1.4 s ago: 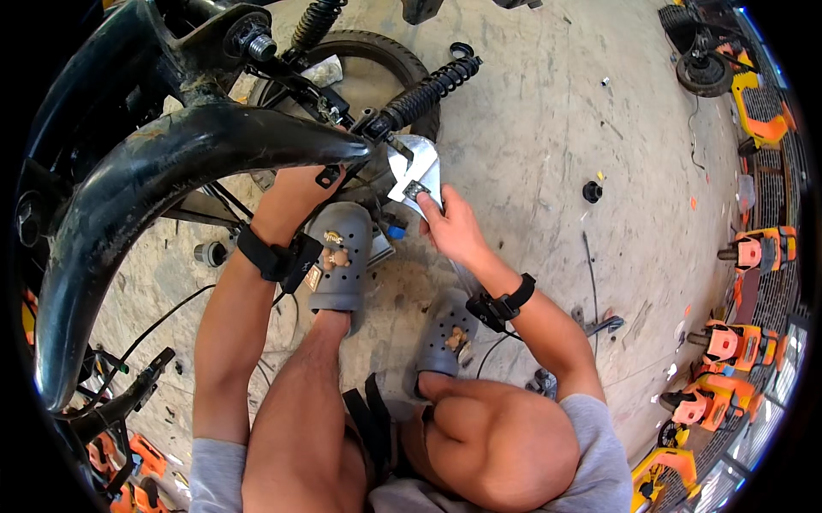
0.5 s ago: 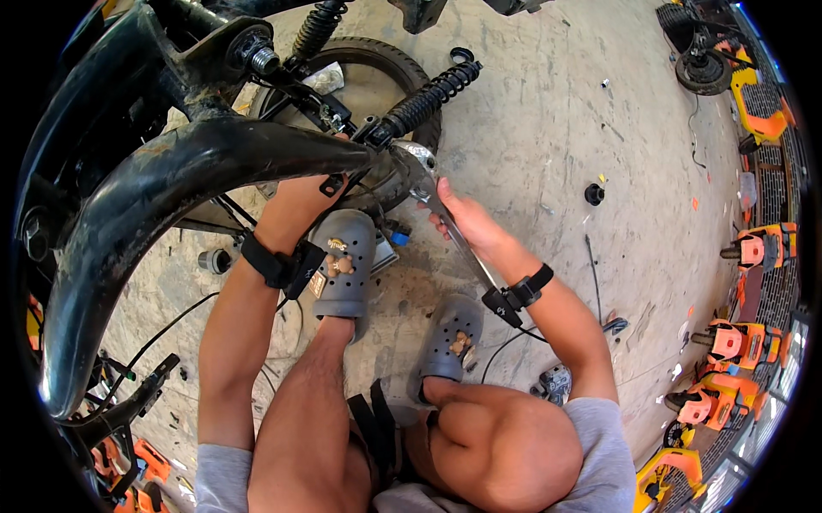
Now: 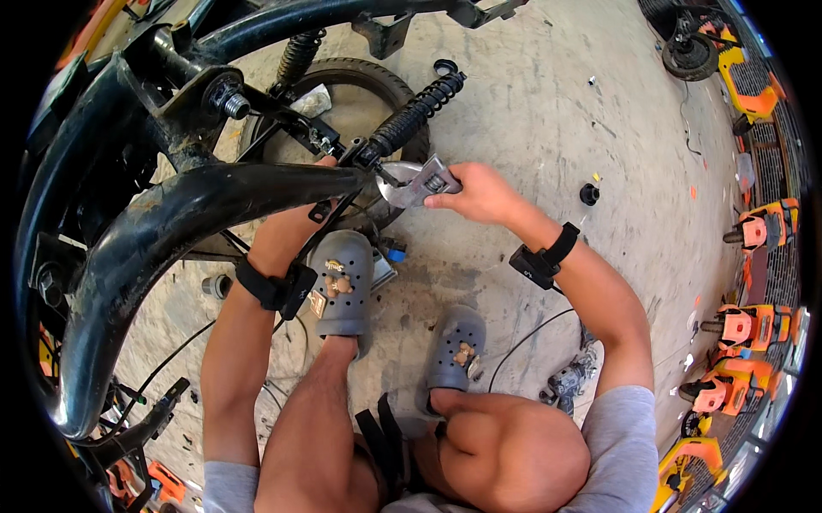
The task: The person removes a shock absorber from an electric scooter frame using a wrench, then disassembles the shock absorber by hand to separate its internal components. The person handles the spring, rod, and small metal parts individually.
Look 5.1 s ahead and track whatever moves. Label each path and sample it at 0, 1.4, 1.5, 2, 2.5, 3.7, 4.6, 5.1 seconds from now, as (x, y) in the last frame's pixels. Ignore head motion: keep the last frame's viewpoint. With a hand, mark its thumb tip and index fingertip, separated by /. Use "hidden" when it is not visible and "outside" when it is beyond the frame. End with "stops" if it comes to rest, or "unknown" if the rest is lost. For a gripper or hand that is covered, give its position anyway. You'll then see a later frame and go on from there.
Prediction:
large silver adjustable wrench: (430, 183) (443, 251) (439, 245) (429, 209) (429, 201) (429, 282) stops
right hand: (429, 203)/(449, 192) (399, 230)/(434, 209) (402, 228)/(433, 205) (426, 224)/(422, 184) (416, 220)/(440, 179) (401, 254)/(427, 228) (376, 168)/(385, 167) (382, 167)/(387, 178)

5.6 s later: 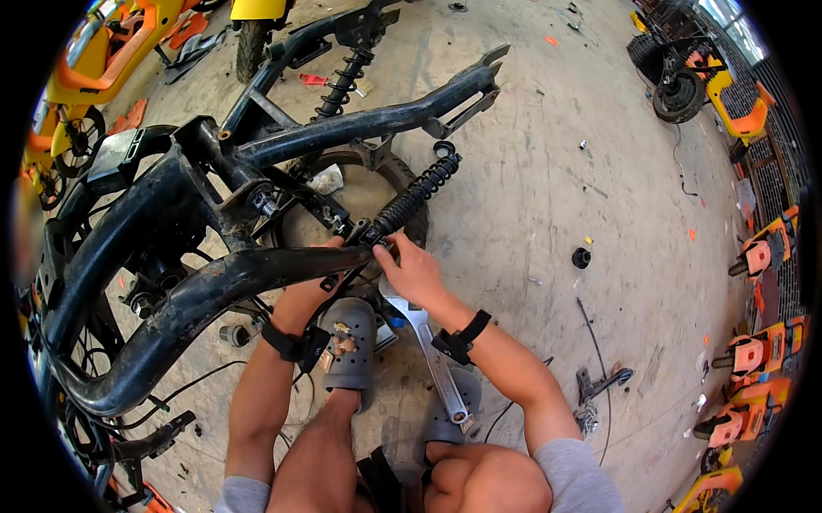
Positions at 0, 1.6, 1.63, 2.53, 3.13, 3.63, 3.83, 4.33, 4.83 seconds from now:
small black-handled wrench: (331, 280) (336, 279) (336, 280) (338, 278) (334, 279) (330, 278) (330, 278) (323, 276) (303, 279)
dark mounting bolt: (383, 244) (379, 242) (382, 241) (385, 244) (384, 245) (385, 247) (384, 244) (403, 252) (434, 254)
left hand: (340, 262)/(349, 254) (351, 262)/(351, 257) (351, 263)/(351, 258) (348, 263)/(355, 250) (345, 261)/(352, 252) (341, 261)/(352, 247) (337, 261)/(348, 247) (335, 263)/(338, 247) (328, 266)/(326, 275)
right hand: (382, 247)/(388, 245) (381, 247)/(389, 249) (381, 247)/(389, 248) (380, 250)/(389, 245) (383, 252)/(388, 250) (380, 250)/(390, 242) (379, 254)/(390, 245) (397, 254)/(406, 253) (438, 237)/(429, 241)

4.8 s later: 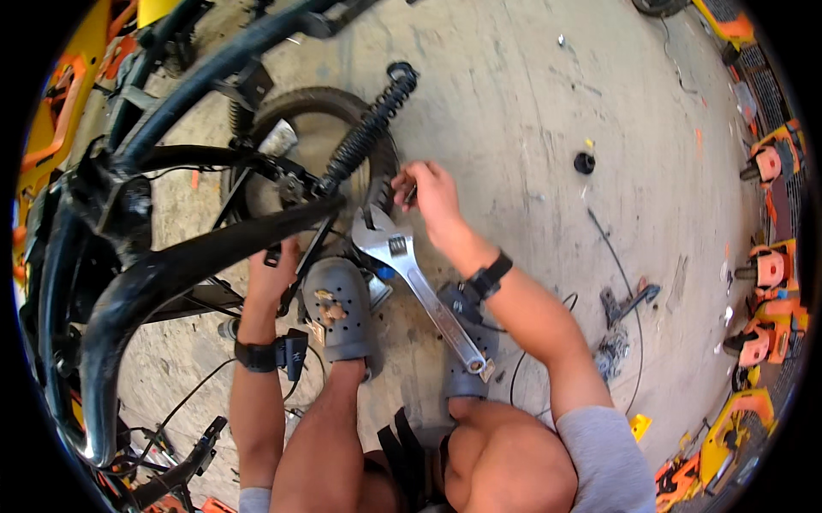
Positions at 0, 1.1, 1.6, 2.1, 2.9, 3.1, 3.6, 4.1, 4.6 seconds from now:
small black-handled wrench: (274, 253) (284, 284) (285, 287) (272, 284) (275, 288) (280, 292) (276, 302) (277, 297) (275, 295)
black coil shock absorber: (367, 131) (370, 127) (359, 126) (359, 126) (359, 125) (360, 106) (368, 114) (365, 106) (359, 123)
dark mounting bolt: (410, 187) (434, 170) (434, 170) (434, 170) (434, 170) (434, 170) (434, 170) hidden hidden
left hand: (296, 231)/(296, 240) (296, 255)/(301, 255) (294, 259)/(293, 267) (287, 265)/(288, 268) (285, 270)/(285, 277) (291, 272)/(289, 278) (289, 283)/(289, 288) stops
right hand: (410, 166)/(402, 174) (341, 130)/(345, 139) (339, 120)/(352, 126) (341, 109)/(346, 121) (350, 97)/(347, 108) (336, 106)/(340, 113) (352, 103)/(349, 115) (355, 99)/(355, 111) (366, 130)/(368, 130)

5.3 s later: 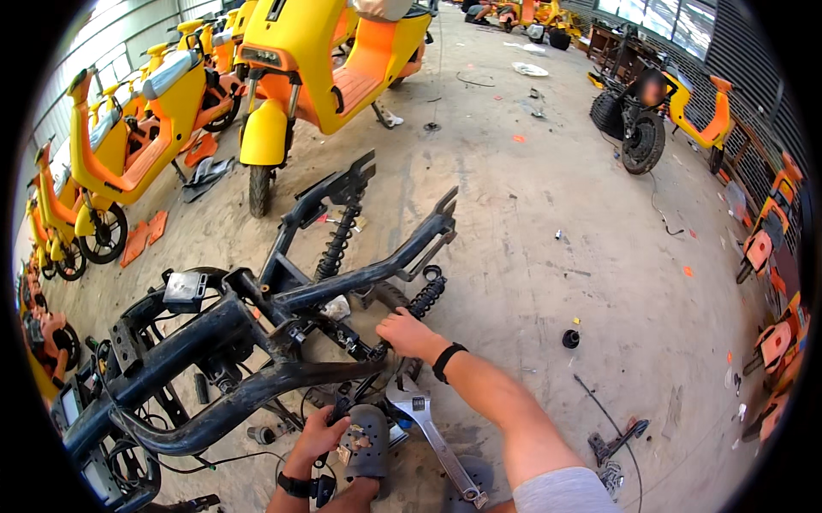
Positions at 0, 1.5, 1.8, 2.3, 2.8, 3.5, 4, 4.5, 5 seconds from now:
small black-handled wrench: (334, 418) (325, 429) (326, 432) (330, 434) (331, 425) (335, 424) (334, 425) (329, 426) (328, 429)
black coil shock absorber: (414, 312) (416, 313) (411, 317) (418, 316) (414, 319) (415, 312) (413, 307) (480, 314) (492, 316)
left hand: (349, 420)/(346, 423) (341, 429)/(339, 430) (340, 435)/(338, 436) (346, 437)/(342, 438) (345, 430)/(341, 433) (350, 426)/(347, 428) (350, 426)/(345, 431) (344, 429)/(340, 431) (341, 434)/(338, 435)
right hand: (393, 341)/(385, 335) (399, 341)/(390, 339) (395, 346)/(385, 341) (393, 343)/(387, 340) (393, 340)/(386, 335) (400, 341)/(390, 338) (399, 330)/(390, 324) (472, 343)/(463, 341) (474, 352)/(469, 348)

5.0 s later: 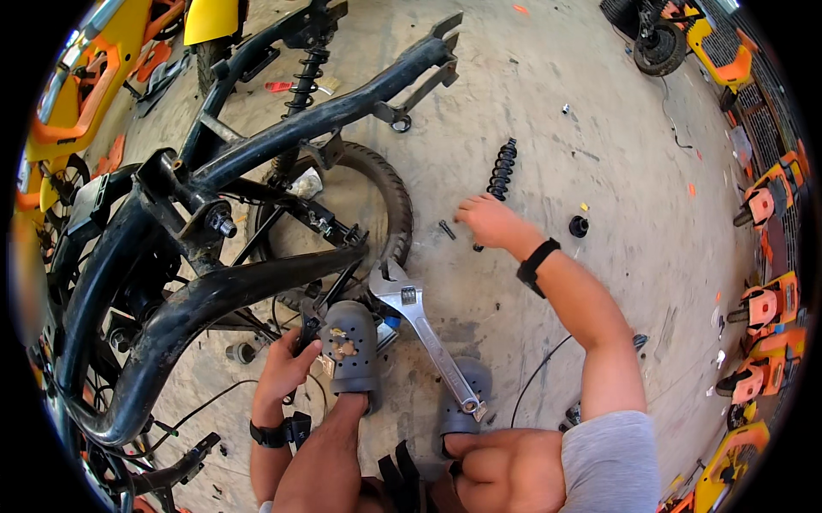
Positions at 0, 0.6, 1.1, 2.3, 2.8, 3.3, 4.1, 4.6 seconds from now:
small black-handled wrench: (304, 339) (320, 348) (335, 348) (339, 338) (335, 334) (328, 377) hidden hidden
dark mounting bolt: (447, 230) hidden hidden (453, 220) (628, 308) outside outside (294, 505)
left hand: (319, 343)/(317, 345) (336, 355)/(324, 358) (340, 358)/(342, 347) (348, 353)/(330, 332) (345, 342)/(338, 324) (321, 382)/(324, 360) outside/(434, 507) (244, 463)/(313, 439)
right hand: (471, 231)/(464, 226) (364, 228)/(352, 222) (361, 210)/(361, 202) (449, 228)/(456, 221) (670, 310)/(650, 305) outside (459, 495)/(394, 488) (458, 425)/(427, 357)

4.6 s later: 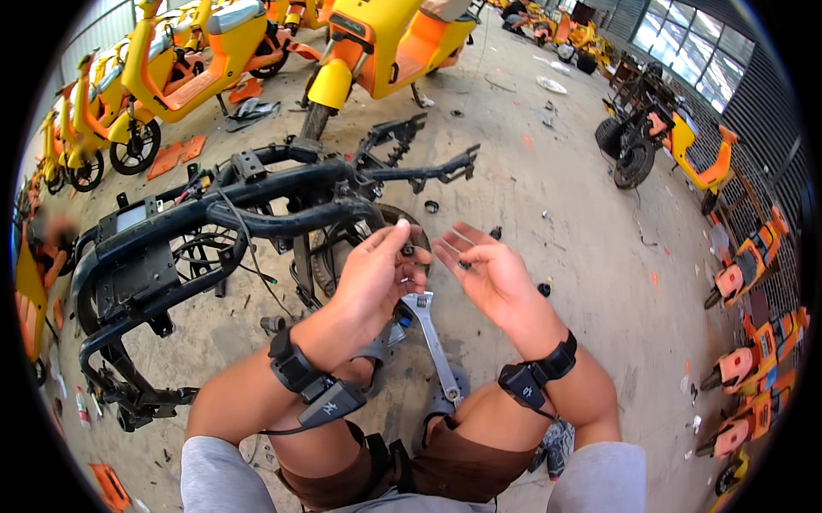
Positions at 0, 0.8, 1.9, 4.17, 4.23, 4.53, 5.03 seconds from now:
dark mounting bolt: (408, 249) (447, 256) (436, 256) (428, 248) (428, 248) (425, 247) (420, 249)
small metal nut: (464, 264) (454, 239) (458, 253) (451, 242) (451, 242) (449, 241) (445, 246)
left hand: (402, 224)/(422, 233) (429, 243)/(448, 274) (409, 228)/(446, 272) (406, 219)/(396, 278) (404, 223)/(394, 279) (404, 220)/(393, 277) (400, 223)/(379, 278)
right hand: (466, 246)/(458, 226) (469, 238)/(451, 223) (472, 238)/(456, 228) (458, 248)/(453, 227) (458, 248)/(453, 227) (454, 248)/(449, 227) (449, 260)/(449, 228)

